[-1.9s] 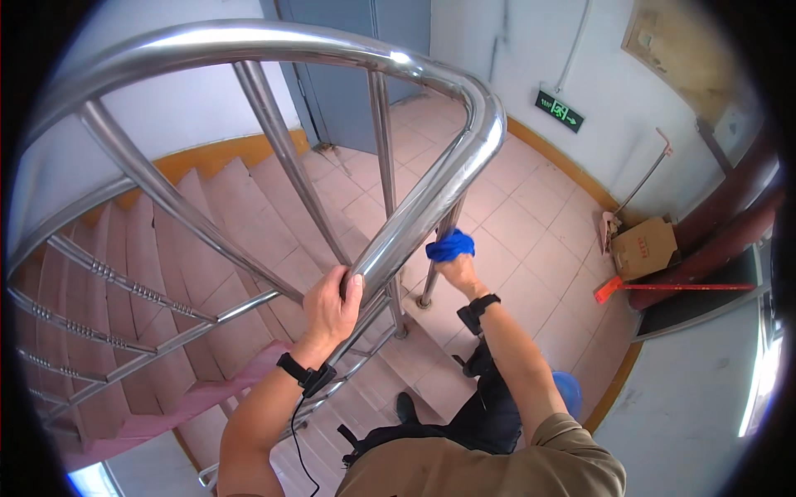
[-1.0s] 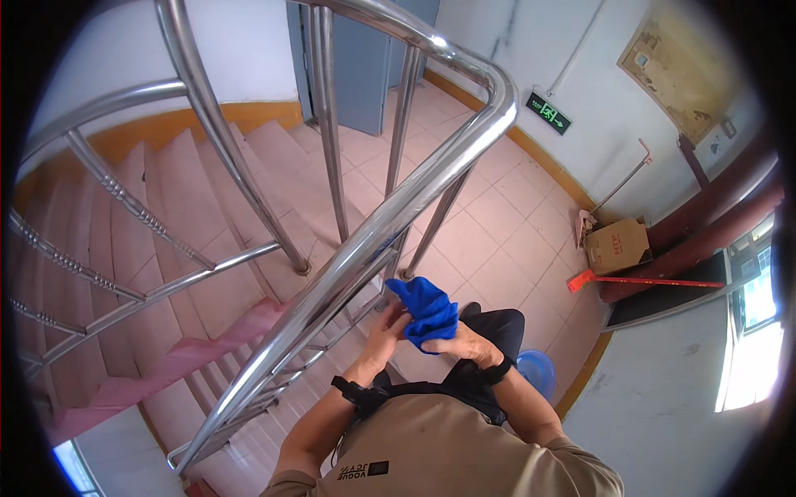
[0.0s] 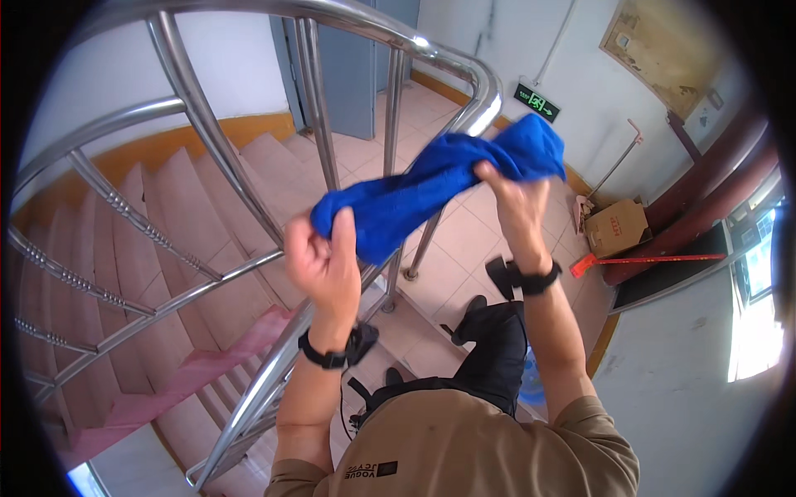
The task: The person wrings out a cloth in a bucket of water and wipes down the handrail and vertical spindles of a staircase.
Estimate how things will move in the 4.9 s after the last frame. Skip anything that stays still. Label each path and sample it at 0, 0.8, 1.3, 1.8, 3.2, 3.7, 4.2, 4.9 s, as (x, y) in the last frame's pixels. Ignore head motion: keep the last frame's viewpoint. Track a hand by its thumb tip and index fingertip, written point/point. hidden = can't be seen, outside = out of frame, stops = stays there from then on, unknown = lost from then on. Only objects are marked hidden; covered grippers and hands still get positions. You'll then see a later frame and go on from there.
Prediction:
blue cloth: (435, 180) (444, 138) (431, 156) (400, 188) (407, 193) (401, 196) (396, 199) (412, 184)
left hand: (339, 211)/(331, 218) (440, 185)/(420, 144) (435, 189)/(431, 170) (396, 235)/(372, 195) (425, 208)/(395, 177) (420, 209)/(395, 181) (408, 210)/(383, 180) (403, 228)/(377, 174)
right hand: (471, 164)/(489, 144) (454, 109)/(490, 83) (431, 140)/(439, 127) (415, 192)/(421, 163) (438, 108)/(450, 113) unknown

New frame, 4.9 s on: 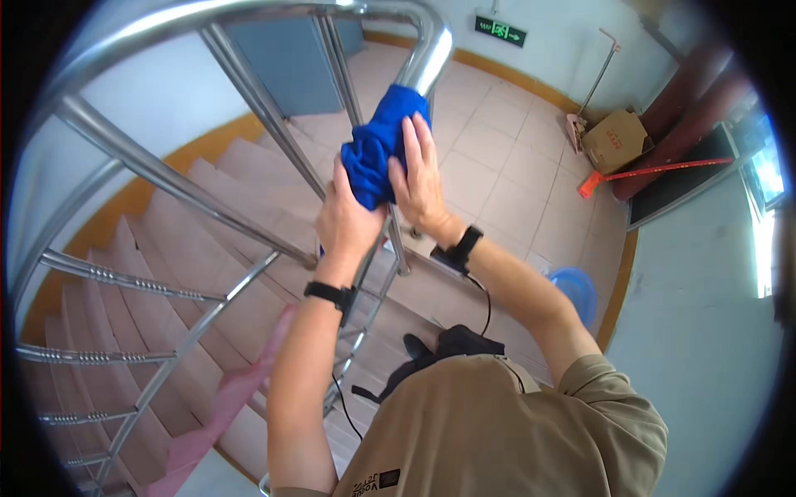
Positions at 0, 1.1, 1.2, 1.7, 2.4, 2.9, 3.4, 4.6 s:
blue cloth: (378, 149) (386, 120) (379, 125) (372, 148) (392, 79) (370, 140) (339, 236) (341, 256)
left hand: (383, 197)/(338, 151) (395, 159)/(350, 114) (388, 160)/(345, 124) (375, 214)/(331, 176) (400, 143)/(384, 83) (394, 200)/(375, 146) (375, 272)/(324, 231) (360, 273)/(323, 245)
right hand: (392, 160)/(409, 120) (400, 105)/(375, 99) (388, 117)/(372, 106) (354, 173)/(405, 126) (394, 71)/(407, 37) (379, 133)/(380, 100) (358, 262)/(343, 216) (422, 56)/(412, 48)

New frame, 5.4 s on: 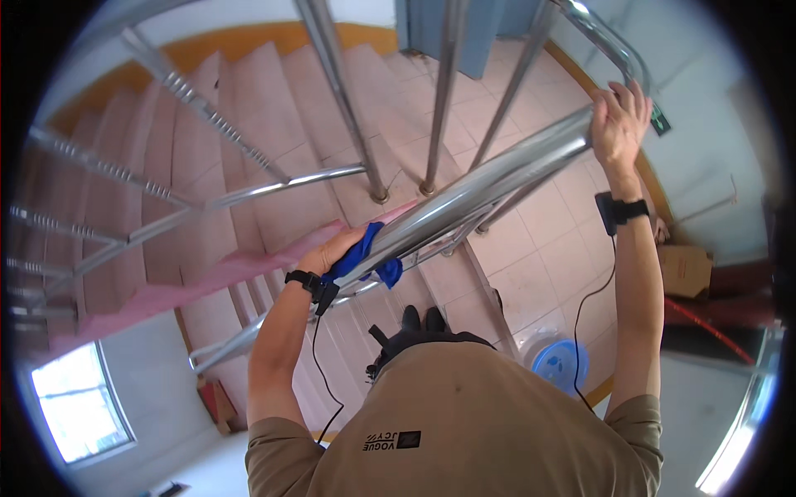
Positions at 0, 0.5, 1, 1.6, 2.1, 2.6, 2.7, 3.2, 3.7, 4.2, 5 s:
blue cloth: (361, 255) (455, 195) (468, 182) (403, 224) (504, 161) (519, 142) (537, 130) (574, 120) (604, 91) (561, 127) (559, 148)
left hand: (369, 227)/(377, 233) (479, 177)/(489, 182) (472, 210)/(460, 149) (411, 245)/(399, 195) (483, 219)/(492, 134) (446, 186)/(441, 152) (446, 201)/(435, 163) (372, 218)/(369, 207) (359, 219)/(358, 221) (354, 219)/(353, 224) (358, 226)/(360, 227)
right hand: (601, 98)/(597, 91) (592, 99)/(590, 94) (591, 98)/(587, 92) (571, 99)/(587, 85) (470, 232)/(499, 192) (491, 146)/(535, 121) (523, 125)/(551, 105) (555, 119)/(603, 128) (592, 89)/(621, 86) (586, 120)/(580, 113) (545, 139)/(567, 124)

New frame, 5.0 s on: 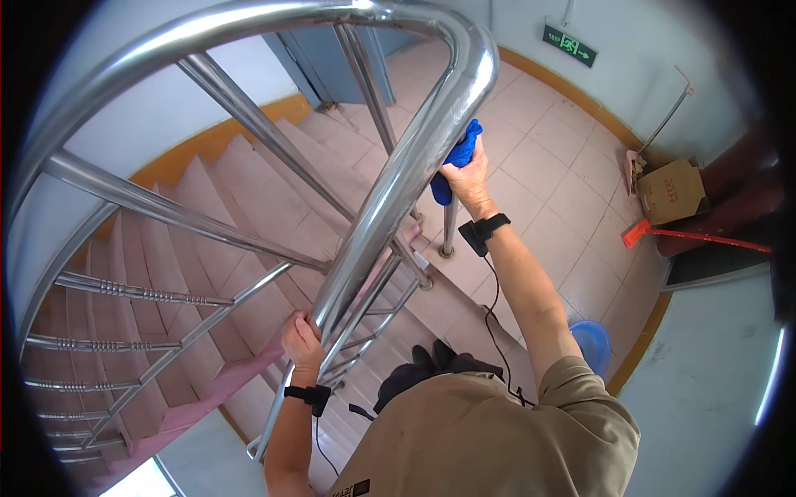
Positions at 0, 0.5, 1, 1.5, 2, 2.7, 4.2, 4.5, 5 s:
blue cloth: (458, 157) (460, 189) (403, 243) (412, 258) (416, 253) (417, 237) (349, 286) (359, 277) (409, 203)
left hand: (301, 318)/(307, 315) (301, 316)/(309, 315) (305, 312)/(313, 315) (308, 312)/(315, 311) (307, 315)/(315, 314) (307, 315)/(314, 313) (374, 325)/(325, 272) (369, 283)/(341, 250) (418, 199)/(395, 153)
right hand: (437, 157)/(457, 126) (448, 189)/(454, 173) (395, 231)/(395, 210) (396, 249)/(403, 223) (398, 239)/(394, 211) (393, 233)/(410, 208) (356, 330)/(346, 313) (386, 338)/(385, 325) (421, 362)/(418, 355)

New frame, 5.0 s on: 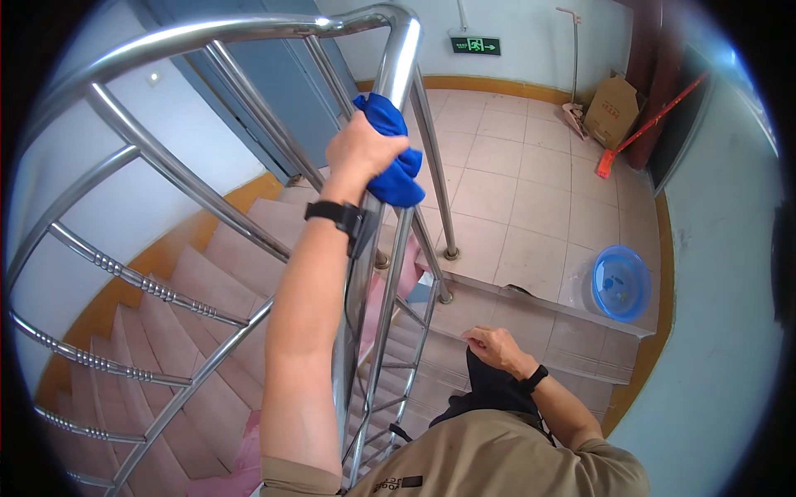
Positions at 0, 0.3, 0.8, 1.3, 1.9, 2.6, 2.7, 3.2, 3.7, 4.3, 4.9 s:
blue cloth: (393, 155) (381, 174) (361, 290) (351, 327) (346, 376) (345, 318) (349, 291) (378, 177) (358, 287) (371, 180) (379, 156)
left hand: (399, 142)/(368, 121) (388, 158)/(392, 164) (361, 285)/(373, 268) (364, 348)/(328, 328) (354, 407)/(340, 374) (354, 341)/(323, 320) (355, 314)/(328, 292) (386, 209)/(354, 163) (369, 339)/(326, 300) (373, 296)/(331, 255) (345, 382)/(322, 367)
right hand: (471, 342)/(466, 336) (476, 352)/(471, 347) (437, 348)/(427, 339) (372, 372)/(375, 350) (352, 419)/(351, 368) (342, 345)/(346, 319) (346, 315)/(344, 296) (373, 195)/(363, 190) (334, 305)/(364, 265) (354, 181)/(379, 154) (363, 164)/(387, 132)

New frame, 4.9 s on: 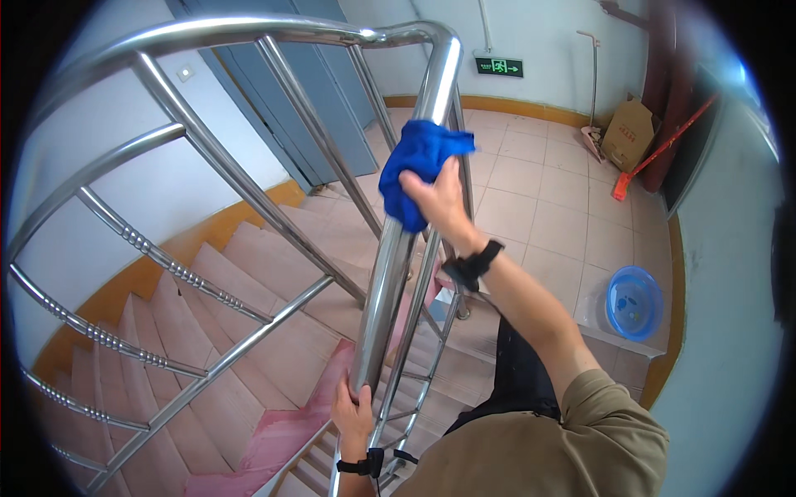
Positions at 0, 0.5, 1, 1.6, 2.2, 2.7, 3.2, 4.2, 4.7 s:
blue cloth: (419, 165) (421, 157) (441, 197) (453, 198) (443, 231) (450, 235) (431, 282) (445, 293) (460, 298)
right hand: (404, 172)/(427, 144) (428, 139)/(429, 131) (444, 192)/(440, 188) (422, 211)/(421, 192) (425, 184)/(428, 180) (423, 197)/(425, 197) (444, 239)/(422, 258) (415, 292)/(422, 296) (439, 297)/(447, 297)

